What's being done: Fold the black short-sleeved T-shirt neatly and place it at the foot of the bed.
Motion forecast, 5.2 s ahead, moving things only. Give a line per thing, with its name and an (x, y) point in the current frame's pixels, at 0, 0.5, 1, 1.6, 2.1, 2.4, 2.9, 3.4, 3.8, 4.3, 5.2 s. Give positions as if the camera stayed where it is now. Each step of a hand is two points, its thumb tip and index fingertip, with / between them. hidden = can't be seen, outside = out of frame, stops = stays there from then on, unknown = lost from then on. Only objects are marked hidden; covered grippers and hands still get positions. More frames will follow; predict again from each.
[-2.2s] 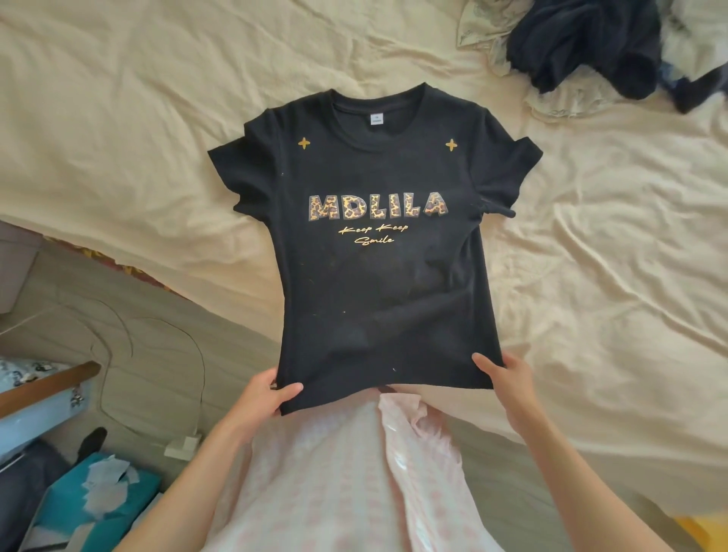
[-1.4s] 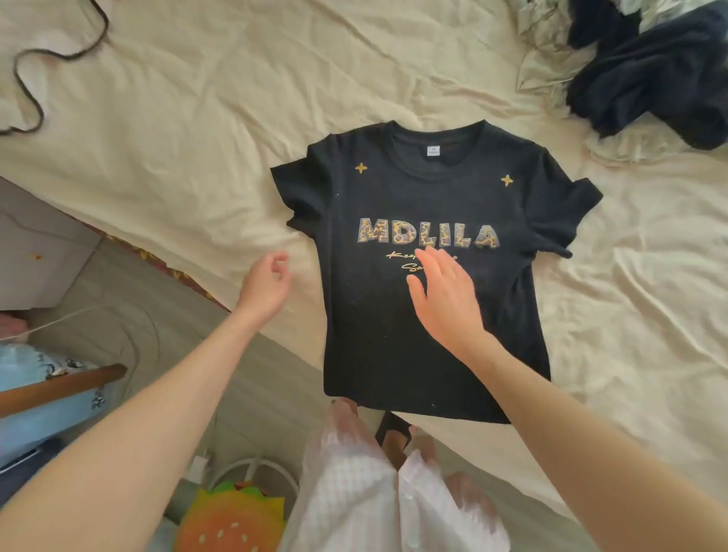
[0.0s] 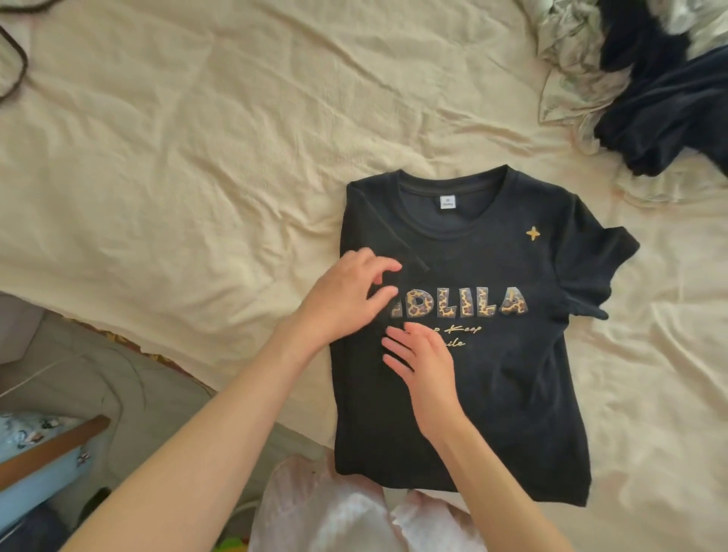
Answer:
black short-sleeved T-shirt: (457, 330) (460, 331) (456, 334) (468, 338) (464, 335) (465, 335) (460, 330) (448, 334) (447, 341) (477, 396) (450, 247)
left hand: (394, 284)/(398, 264) (347, 338)/(353, 319) (446, 336)/(444, 291) (480, 197)/(469, 205) (560, 218)/(551, 188) (536, 205)/(543, 177) (477, 241)/(465, 214) (350, 381)/(331, 372) (363, 503)/(354, 486) (344, 521)/(354, 516) (349, 308)/(343, 326)
right hand: (406, 331)/(400, 321) (424, 255)/(422, 268) (593, 303)/(585, 321) (522, 332)/(516, 309) (538, 318)/(529, 316) (535, 329)/(533, 321) (541, 381)/(556, 339) (556, 420)/(555, 428) (564, 498)/(557, 487) (634, 509)/(626, 511) (556, 300)/(539, 317)

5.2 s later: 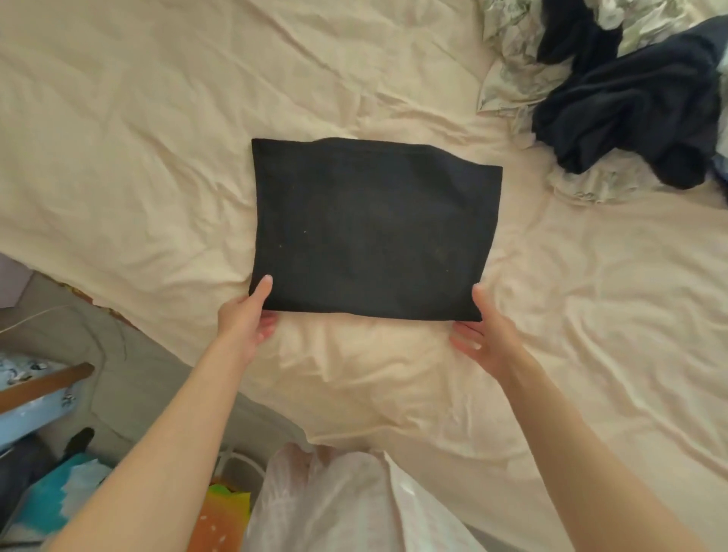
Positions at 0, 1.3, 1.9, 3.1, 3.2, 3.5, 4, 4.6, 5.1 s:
black short-sleeved T-shirt: (375, 230) (429, 298) (430, 301) (435, 299) (437, 301) (430, 300) (409, 416) outside outside
left hand: (272, 279)/(268, 295) (374, 371)/(388, 342) (376, 347)/(358, 330) (420, 305)/(429, 271) (402, 295)/(405, 260) (388, 285)/(376, 283) (359, 396)/(357, 381) outside outside
right hand: (468, 288)/(458, 304) (473, 350)/(475, 352) (459, 347)/(465, 352) (440, 316)/(445, 280) (456, 311)/(470, 284) (471, 292)/(467, 303) (447, 412)/(443, 400) outside outside

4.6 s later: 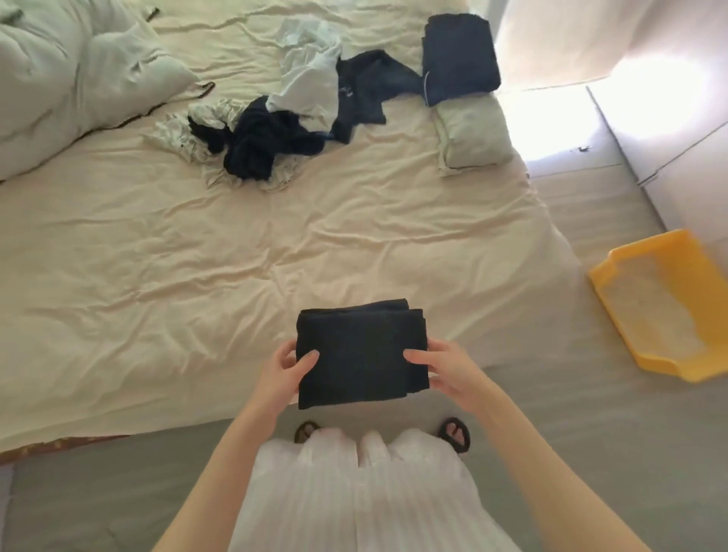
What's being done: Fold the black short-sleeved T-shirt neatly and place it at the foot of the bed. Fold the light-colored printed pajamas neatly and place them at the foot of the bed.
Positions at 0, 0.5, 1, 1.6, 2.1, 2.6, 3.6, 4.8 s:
black short-sleeved T-shirt: (362, 354) (641, 345) (727, 238) (709, 97) (567, 90) (477, 128) (473, 122) (473, 122)
left hand: (317, 347)/(313, 336) (633, 323)/(622, 312) outside/(710, 213) (725, 76)/(704, 81) (587, 92)/(587, 85) (490, 126)/(477, 133) (727, 216)/(697, 238) (462, 411)/(410, 399)
right hand: (403, 353)/(397, 339) outside outside outside (594, 37)/(598, 35) (489, 76)/(476, 82) (674, 163)/(624, 167) (455, 325)/(412, 289)

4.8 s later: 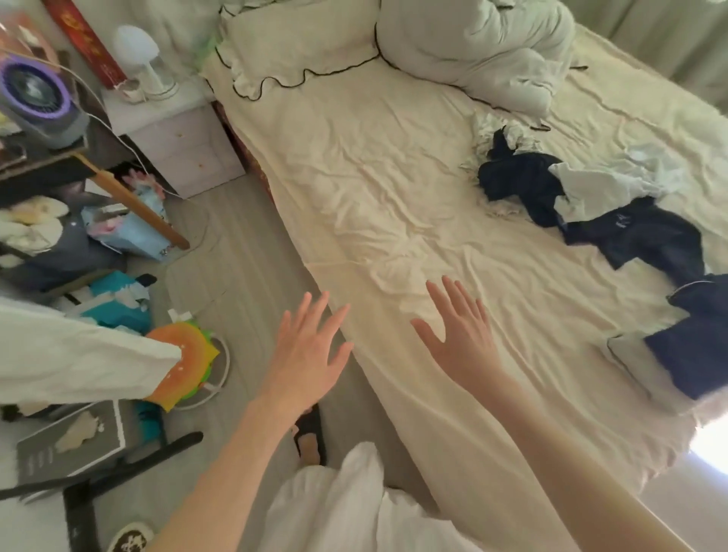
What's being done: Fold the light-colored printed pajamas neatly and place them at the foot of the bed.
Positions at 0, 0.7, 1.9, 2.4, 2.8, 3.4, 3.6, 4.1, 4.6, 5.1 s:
light-colored printed pajama top: (500, 148) (500, 148) (502, 143) (457, 134) (425, 139) outside outside outside outside outside
left hand: (350, 335)/(346, 297) (311, 185)/(321, 170) (379, 177)/(386, 164) (380, 172)/(386, 163) (383, 156)/(385, 166) outside outside outside outside outside
right hand: (415, 318)/(429, 278) (369, 200)/(386, 189) (479, 144)/(484, 142) (410, 160)/(407, 162) (368, 167)/(364, 164) (406, 26)/(435, 3) outside outside outside outside

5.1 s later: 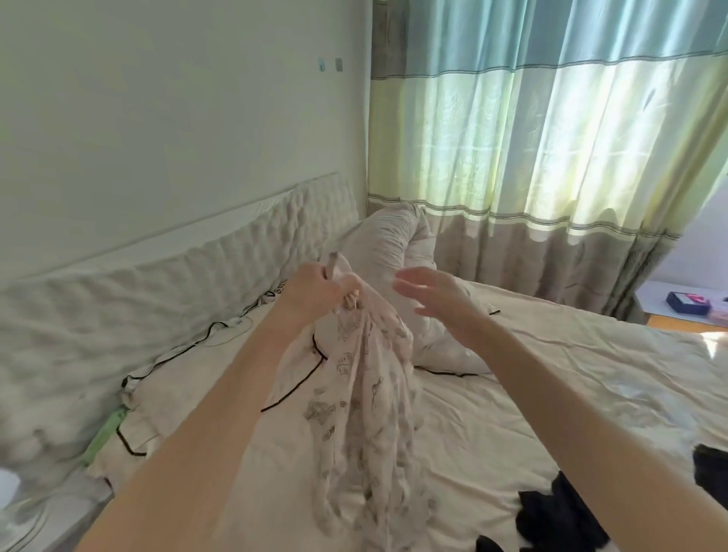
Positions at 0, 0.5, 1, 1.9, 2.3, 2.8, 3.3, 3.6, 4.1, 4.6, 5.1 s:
light-colored printed pajama top: (370, 410) (379, 430) (385, 412) (376, 409) (358, 393) (405, 423) (399, 488) (381, 522) (381, 491) (394, 472) (377, 416)
left hand: (355, 283)/(345, 299) (349, 269)/(343, 290) (331, 282)/(336, 312) (358, 330)/(364, 337) (341, 287)/(350, 287) (338, 372)/(329, 379) (373, 439)/(390, 417) (370, 473)/(394, 468) (352, 492)/(372, 471) (345, 394)/(349, 391) (389, 300)/(386, 297)
right hand: (391, 285)/(393, 274) (388, 345)/(399, 365) (429, 322)/(421, 331) (424, 335)/(417, 330) (385, 437)/(386, 449) (427, 329)/(415, 326) (420, 434)/(410, 449) (413, 441)/(400, 493) (401, 403)/(390, 402) (417, 378)/(424, 383) (405, 328)/(410, 323)

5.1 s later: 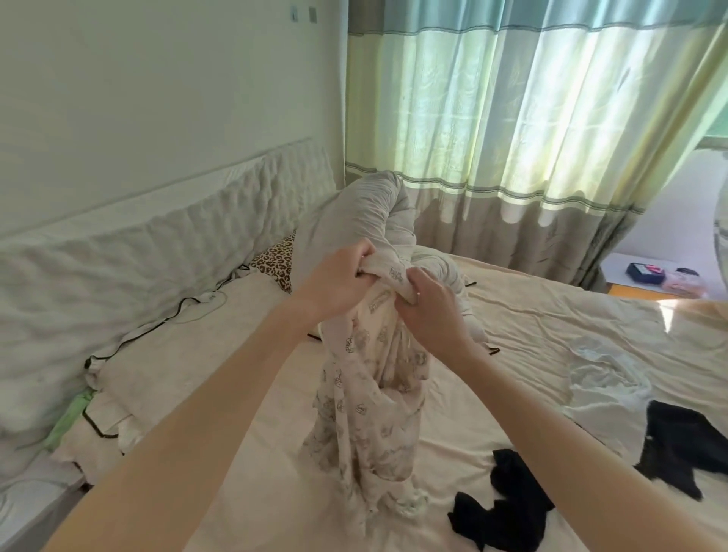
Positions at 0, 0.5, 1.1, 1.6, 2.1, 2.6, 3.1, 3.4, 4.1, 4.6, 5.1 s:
light-colored printed pajama top: (370, 387) (371, 370) (368, 366) (375, 355) (387, 373) (410, 434) outside outside outside (346, 522) (357, 515)
left hand: (381, 268)/(378, 265) (315, 235)/(318, 232) (321, 268)/(312, 257) (276, 226)/(280, 221) (279, 265)/(297, 262) (293, 338)/(311, 324) (278, 503)/(283, 426) outside outside (287, 423)/(285, 446) (316, 418)/(312, 421)
right hand: (397, 297)/(402, 292) (444, 235)/(433, 244) (451, 261)/(442, 259) (488, 233)/(479, 230) (475, 290)/(452, 281) (480, 346)/(494, 342) (510, 429)/(484, 400) outside (466, 503)/(491, 538) (390, 402)/(395, 419) (385, 409)/(394, 407)

